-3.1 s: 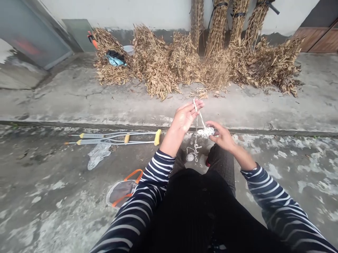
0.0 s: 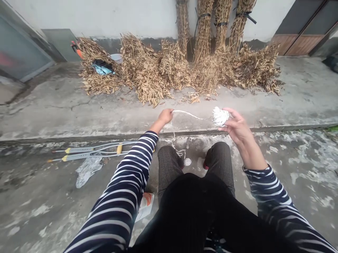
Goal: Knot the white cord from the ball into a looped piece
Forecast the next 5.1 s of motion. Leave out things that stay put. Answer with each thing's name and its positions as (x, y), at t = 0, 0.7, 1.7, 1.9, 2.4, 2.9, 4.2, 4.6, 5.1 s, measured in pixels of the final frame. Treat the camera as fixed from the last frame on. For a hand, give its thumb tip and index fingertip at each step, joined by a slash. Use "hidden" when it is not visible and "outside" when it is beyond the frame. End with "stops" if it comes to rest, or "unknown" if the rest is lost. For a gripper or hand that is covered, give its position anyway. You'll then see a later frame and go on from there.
white looped cord bundle: (221, 117) (211, 135) (221, 122) (215, 122) (214, 119) (215, 111) (204, 132) (202, 136) (204, 140)
left hand: (175, 114)/(176, 112) (205, 134)/(208, 131) (201, 147)/(201, 152) (213, 143)/(216, 135) (205, 141)/(206, 145) (207, 131)/(208, 135) (193, 119)/(197, 116) (194, 118)/(198, 115) (190, 124)/(189, 129)
right hand: (220, 123)/(222, 110) (214, 138)/(214, 130) (222, 127)/(222, 120) (215, 127)/(217, 117) (214, 123)/(215, 115) (214, 115)/(216, 106) (210, 135)/(202, 128) (207, 138)/(199, 131) (207, 143)/(203, 135)

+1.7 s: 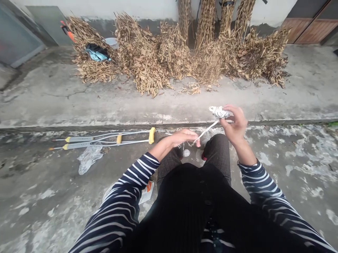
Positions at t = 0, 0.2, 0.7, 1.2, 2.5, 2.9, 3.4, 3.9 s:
white looped cord bundle: (221, 112) (215, 112) (214, 109) (215, 100) (203, 123) (201, 127) (202, 131) (206, 128)
left hand: (200, 138)/(199, 143) (211, 134)/(215, 126) (204, 132)/(205, 136) (206, 122)/(207, 126) (192, 109)/(196, 106) (193, 108)/(197, 104) (189, 115)/(188, 120) (203, 126)/(204, 120)
right hand: (222, 118)/(222, 110) (215, 117)/(218, 107) (214, 114)/(216, 105) (215, 105)/(217, 95) (209, 127)/(202, 119) (206, 129)/(198, 122) (206, 134)/(202, 125) (211, 130)/(206, 121)

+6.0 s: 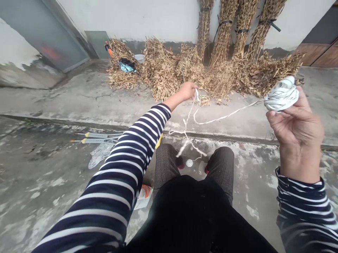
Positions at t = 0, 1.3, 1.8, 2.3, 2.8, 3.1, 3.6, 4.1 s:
white looped cord bundle: (281, 96) (246, 95) (246, 100) (218, 121) (226, 131) (228, 129) (246, 99) (250, 98)
left hand: (193, 90)/(199, 94) (191, 138)/(192, 137) (200, 139)/(203, 138) (217, 129)/(218, 119) (209, 139)/(208, 143) (204, 144)/(203, 147) (188, 142)/(187, 145) (199, 132)/(200, 133)
right hand: (278, 111)/(294, 89) (247, 103)/(253, 88) (247, 107)/(252, 91) (221, 125)/(221, 114) (229, 135)/(225, 126) (231, 134)/(226, 123) (247, 106)/(248, 84) (253, 105)/(253, 85)

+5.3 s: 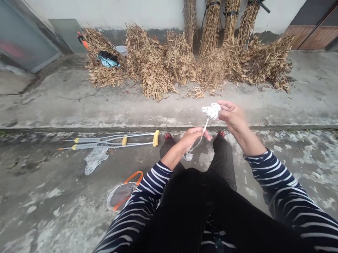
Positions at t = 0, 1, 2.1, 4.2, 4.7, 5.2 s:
white looped cord bundle: (212, 111) hidden (204, 133) hidden hidden (280, 60)
left hand: (205, 132)/(207, 135) (201, 122)/(201, 112) (197, 118)/(198, 123) (187, 120)/(187, 122) (197, 131)/(199, 133) unknown

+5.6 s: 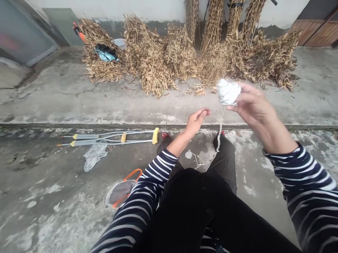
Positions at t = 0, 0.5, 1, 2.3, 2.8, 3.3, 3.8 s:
white looped cord bundle: (228, 92) (233, 109) (274, 110) (210, 134) (225, 112) hidden hidden
left hand: (207, 113)/(210, 111) (200, 136)/(201, 142) (190, 123)/(195, 121) (203, 124)/(204, 128) (205, 138)/(202, 142) (197, 139)/(195, 141) (193, 124)/(195, 121)
right hand: (231, 99)/(230, 84) (232, 114)/(235, 106) (264, 122)/(276, 105) (215, 140)/(210, 123) (225, 119)/(226, 108) unknown

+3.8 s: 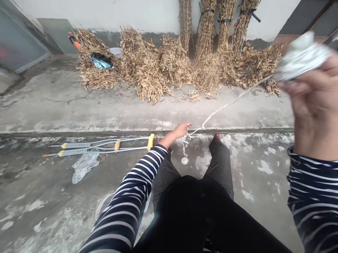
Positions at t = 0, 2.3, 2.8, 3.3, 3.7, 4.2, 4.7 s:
white looped cord bundle: hidden hidden (217, 98) (207, 134) (202, 138) (206, 146) (237, 112)
left hand: (189, 130)/(191, 127) (192, 130)/(195, 126) (212, 126)/(210, 116) (204, 138)/(206, 138) (196, 139)/(200, 140) (191, 130)/(196, 131) (190, 148)/(193, 150)

